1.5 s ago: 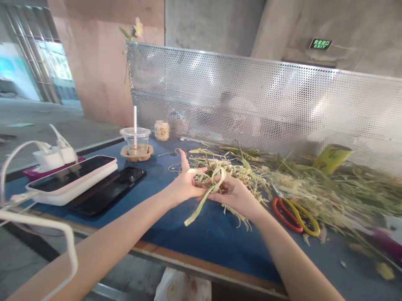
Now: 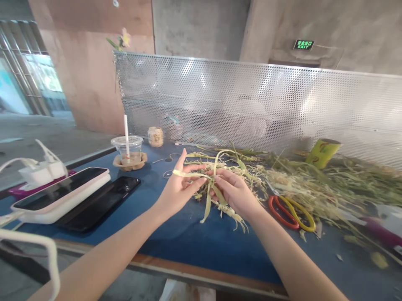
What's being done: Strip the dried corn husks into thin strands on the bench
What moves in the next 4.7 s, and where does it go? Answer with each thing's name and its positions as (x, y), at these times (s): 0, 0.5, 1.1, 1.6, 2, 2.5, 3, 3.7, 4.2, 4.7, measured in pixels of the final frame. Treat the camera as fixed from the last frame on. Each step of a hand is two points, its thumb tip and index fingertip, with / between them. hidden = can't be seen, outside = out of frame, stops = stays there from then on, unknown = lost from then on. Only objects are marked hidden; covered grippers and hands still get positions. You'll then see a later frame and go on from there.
left hand: (204, 177)/(185, 149) (213, 184)/(181, 148) (210, 185)/(179, 146) (208, 183)/(182, 150) (216, 191)/(192, 155) (210, 186)/(188, 153) (205, 178)/(181, 152) (202, 172)/(167, 143) (210, 189)/(180, 157) (211, 183)/(177, 152)
right hand: (214, 178)/(209, 175) (213, 177)/(209, 174) (210, 186)/(216, 171) (212, 186)/(209, 182) (210, 179)/(211, 182) (213, 175)/(212, 178) (208, 191)/(206, 176) (206, 183)/(205, 186) (208, 180)/(210, 182) (211, 175)/(214, 194)

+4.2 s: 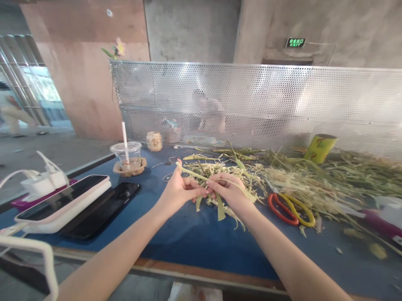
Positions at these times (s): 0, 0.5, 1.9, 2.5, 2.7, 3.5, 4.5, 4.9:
left hand: (208, 190)/(179, 161) (209, 184)/(175, 155) (203, 181)/(189, 165) (206, 184)/(183, 163) (205, 181)/(179, 161) (206, 183)/(184, 166) (205, 185)/(192, 159) (206, 185)/(190, 160)
right hand: (206, 182)/(209, 183) (209, 177)/(213, 194) (209, 186)/(205, 179) (213, 176)/(207, 181) (205, 186)/(202, 185) (207, 185)/(215, 181) (207, 182)/(211, 181) (207, 181)/(211, 189)

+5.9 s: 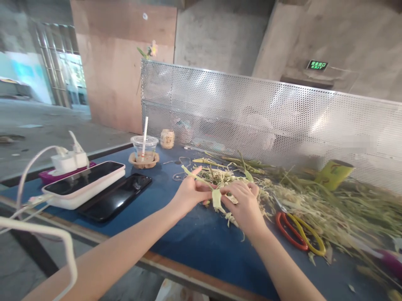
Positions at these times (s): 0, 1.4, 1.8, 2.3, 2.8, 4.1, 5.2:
pale green corn husk strip: (215, 192) (213, 187) (214, 192) (215, 194) (217, 191) (217, 190) (223, 189)
left hand: (219, 195)/(199, 166) (220, 187)/(207, 170) (225, 200)/(221, 177) (225, 205)/(217, 177) (222, 199)/(213, 174) (219, 194)/(207, 170) (218, 193)/(196, 162)
right hand: (221, 192)/(220, 196) (226, 193)/(218, 195) (223, 192)/(215, 187) (226, 194)/(229, 194) (232, 194)/(227, 194) (230, 190)/(238, 177) (216, 198)/(213, 191)

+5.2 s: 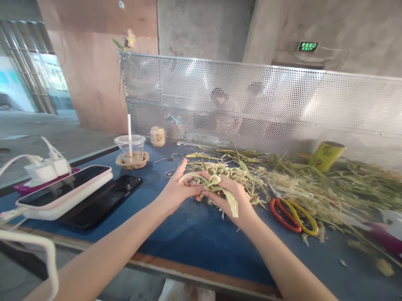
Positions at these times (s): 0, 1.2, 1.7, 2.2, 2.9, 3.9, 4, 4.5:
pale green corn husk strip: (212, 183) (220, 178) (211, 180) (212, 183) (208, 186) (202, 183) (203, 183) (207, 185)
left hand: (207, 188)/(184, 158) (210, 198)/(194, 164) (205, 182)/(179, 148) (210, 184)/(185, 150) (212, 186)/(197, 157) (202, 173)/(185, 153) (202, 173)/(181, 150) (208, 178)/(189, 149)
right hand: (204, 192)/(202, 186) (228, 169)/(229, 167) (212, 183)/(211, 170) (216, 180)/(210, 169) (219, 176)/(222, 183) (202, 188)/(203, 192) (202, 187)/(202, 189) (203, 186)/(204, 186)

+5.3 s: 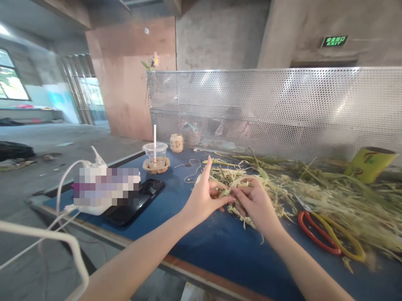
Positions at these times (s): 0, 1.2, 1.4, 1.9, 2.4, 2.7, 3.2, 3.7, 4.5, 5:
pale green corn husk strip: (229, 191) (230, 190) (232, 190) (229, 190) (227, 190) (230, 190) (234, 189) (237, 185) (234, 185) (229, 189)
left hand: (236, 196)/(208, 159) (235, 194)/(214, 168) (233, 191)/(213, 168) (229, 185)/(201, 162) (229, 182)/(200, 156) (230, 184)/(200, 153) (231, 187)/(193, 154) (233, 193)/(201, 156) (233, 189)/(201, 156) (228, 182)/(197, 157)
right hand: (233, 187)/(241, 185) (238, 186)/(239, 195) (240, 182)/(241, 192) (234, 193)/(235, 201) (227, 193)/(228, 182) (228, 193)/(228, 196) (237, 185)/(237, 183) (242, 179)/(235, 182) (240, 184)/(230, 187) (239, 184)/(227, 185)

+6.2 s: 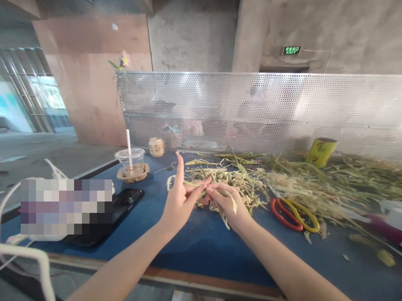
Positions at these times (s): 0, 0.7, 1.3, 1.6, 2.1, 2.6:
pale green corn husk strip: (207, 189) (208, 191) (209, 191) (210, 199) (198, 196) (211, 184)
left hand: (205, 185)/(175, 158) (214, 195)/(180, 159) (212, 192)/(185, 162) (215, 196)/(195, 171) (203, 186)/(187, 173) (208, 189)/(187, 165)
right hand: (206, 188)/(204, 192) (207, 190)/(211, 191) (214, 186)/(215, 190) (216, 180)/(217, 194) (202, 207)/(198, 212) (213, 185)/(215, 189)

